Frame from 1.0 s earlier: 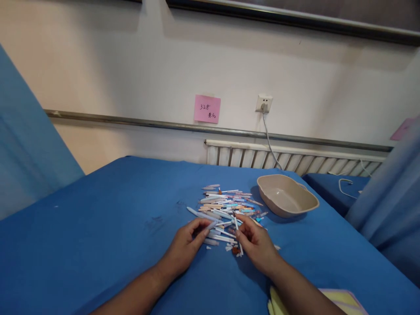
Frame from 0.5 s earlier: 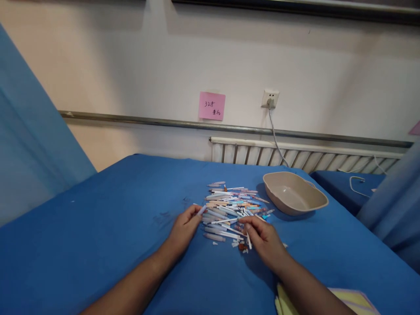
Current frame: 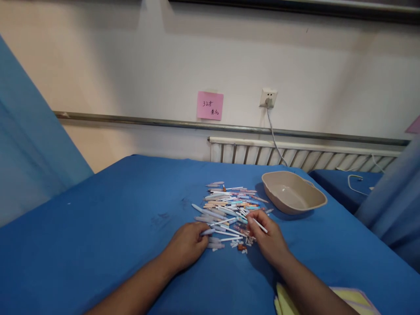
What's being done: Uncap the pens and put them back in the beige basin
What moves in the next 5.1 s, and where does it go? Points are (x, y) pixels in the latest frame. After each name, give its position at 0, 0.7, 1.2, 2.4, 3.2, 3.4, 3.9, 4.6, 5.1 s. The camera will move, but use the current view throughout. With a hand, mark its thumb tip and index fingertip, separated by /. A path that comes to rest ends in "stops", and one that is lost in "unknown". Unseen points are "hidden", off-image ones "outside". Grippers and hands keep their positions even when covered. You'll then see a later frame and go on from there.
pale blue pen barrel: (207, 232) (199, 222) (207, 223) (212, 239) (220, 249) (223, 250) (213, 252) (212, 244) (210, 241)
white pen refill: (259, 225) (253, 234) (258, 221) (249, 229) (234, 249) (234, 251) (227, 230) (224, 221) (224, 221)
left hand: (205, 238)/(212, 240) (204, 226)/(207, 228) (213, 225)/(212, 228) (221, 243)/(224, 242) (228, 253)/(232, 256) (228, 255)/(235, 254) (223, 235)/(228, 245) (222, 231)/(222, 233) (220, 229)/(220, 230)
right hand: (248, 219)/(246, 221) (246, 232)/(239, 224) (251, 218)/(245, 223) (243, 229)/(244, 235) (232, 256)/(223, 238) (230, 263)/(222, 236) (236, 237)/(231, 229) (255, 222)/(256, 230) (264, 240)/(263, 244)

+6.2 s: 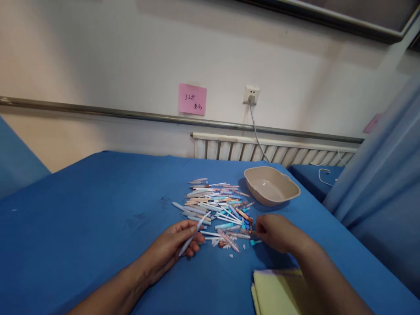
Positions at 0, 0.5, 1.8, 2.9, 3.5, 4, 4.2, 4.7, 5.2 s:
pale blue pen barrel: (190, 240) (190, 240) (189, 243) (199, 234) (202, 242) (202, 238) (202, 237) (204, 238) (200, 251)
white pen refill: (205, 217) (205, 218) (203, 223) (207, 225) (211, 235) (210, 232) (210, 231) (212, 232) hidden
turquoise pen upper barrel: (224, 226) (224, 226) (225, 221) (244, 207) (223, 224) (227, 214) (225, 221) (219, 231) (220, 242)
left hand: (202, 227)/(201, 230) (202, 228)/(202, 231) (203, 228)/(201, 232) (206, 232)/(204, 237) (209, 241)/(209, 241) (208, 239)/(207, 239) (207, 238)/(206, 237) (207, 241)/(208, 240) (208, 255)/(215, 252)
right hand: (260, 234)/(261, 236) (257, 245)/(254, 244) (235, 227)/(233, 231) (240, 208)/(240, 195) (225, 220)/(224, 219) (229, 213)/(230, 214) (225, 219)/(232, 220) (223, 234)/(215, 234) (222, 246)/(218, 246)

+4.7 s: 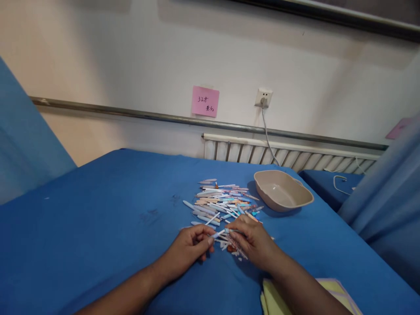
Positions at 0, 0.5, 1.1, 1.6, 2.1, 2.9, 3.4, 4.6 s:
pale blue pen barrel: (214, 236) (209, 249) (209, 249) (209, 250) (209, 250) (210, 252) (211, 235) (215, 239)
turquoise pen upper barrel: (230, 231) (232, 242) (230, 244) (230, 246) (230, 246) (225, 234) (222, 227) (226, 232)
left hand: (217, 240)/(217, 239) (218, 253)/(224, 252) (218, 254)/(223, 249) (219, 255)/(222, 251) (218, 255)/(222, 250) (219, 257)/(223, 254) (215, 236)/(215, 246) (218, 243)/(217, 247)
right hand: (232, 234)/(224, 234) (231, 247)/(227, 246) (228, 253)/(226, 244) (228, 251)/(227, 249) (229, 250)/(228, 252) (227, 250)/(225, 253) (249, 234)/(251, 240) (240, 222)/(240, 216)

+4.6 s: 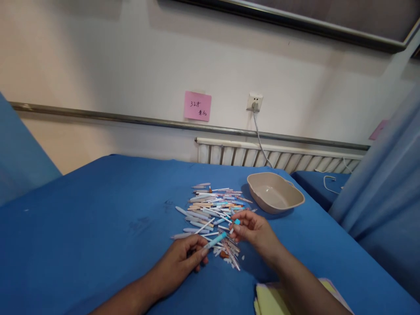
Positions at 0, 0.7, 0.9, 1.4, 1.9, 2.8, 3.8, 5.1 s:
pale blue pen barrel: (208, 246) (208, 247) (208, 248) (210, 249) (210, 250) (204, 259) (201, 266) (194, 265)
turquoise pen upper barrel: (219, 238) (219, 237) (219, 239) (221, 238) (221, 239) (220, 238) (219, 241) (208, 229)
turquoise pen cap with clip: (236, 222) (235, 225) (232, 230) (230, 230) (229, 230) (229, 226) (228, 228) (215, 216)
left hand: (211, 250)/(210, 255) (211, 251)/(210, 256) (212, 251)/(211, 257) (211, 251)/(210, 260) (210, 251)/(209, 260) (212, 252)/(209, 263) (214, 259)/(209, 263) (206, 237)/(208, 248)
right hand: (233, 227)/(233, 221) (229, 229)/(231, 225) (228, 235)/(227, 230) (231, 228)/(224, 228) (230, 226)/(227, 232) (235, 219)/(224, 225) (234, 219)/(225, 223) (230, 224)/(224, 232)

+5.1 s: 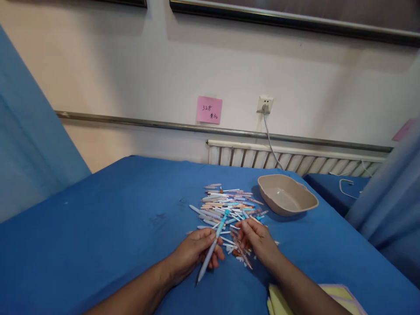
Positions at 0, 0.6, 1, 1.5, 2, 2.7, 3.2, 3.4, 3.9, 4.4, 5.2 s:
pale blue pen barrel: (209, 257) (209, 257) (211, 258) (210, 260) (210, 261) (219, 251) (219, 249) (213, 243) (273, 177) (281, 190) (284, 201)
turquoise pen upper barrel: (221, 225) (225, 229) (227, 232) (228, 236) (229, 239) (230, 243) (230, 241) (227, 228) (282, 172) (287, 186) (290, 197)
turquoise pen cap with clip: (227, 214) (231, 217) (233, 221) (236, 224) (237, 231) (238, 236) (240, 233) (234, 220) (287, 169) (291, 184) (294, 195)
left hand: (219, 233)/(221, 243) (222, 241)/(218, 246) (224, 245)/(219, 250) (225, 248)/(219, 253) (225, 249)/(219, 255) (226, 251)/(219, 254) (226, 250)/(219, 253) (223, 240)/(218, 245) (277, 178)/(268, 182) (283, 189)/(279, 186) (250, 197)/(247, 196)
right hand: (242, 221)/(236, 229) (241, 220)/(234, 222) (241, 222)/(235, 219) (241, 221)/(234, 220) (238, 224)/(241, 232) (238, 226)/(244, 238) (245, 220)/(243, 239) (251, 210)/(241, 233) (227, 227)/(228, 234) (223, 230)/(212, 221) (256, 202)/(253, 208)

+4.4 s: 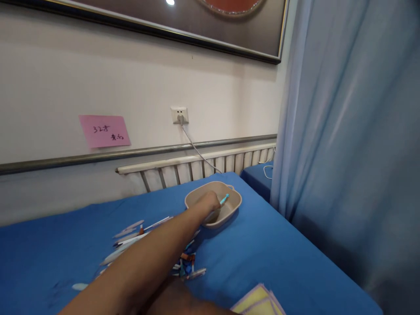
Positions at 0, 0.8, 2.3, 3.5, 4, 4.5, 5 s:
pale blue pen barrel: (219, 206) (216, 223) stops
turquoise pen upper barrel: (224, 199) (224, 214) stops
turquoise pen cap with clip: (227, 196) (229, 209) stops
left hand: (220, 204)/(217, 202) (156, 252)/(159, 247) outside outside outside outside outside
right hand: outside (177, 246)/(177, 255) outside outside outside (149, 303)/(155, 311) (155, 287)/(163, 293)

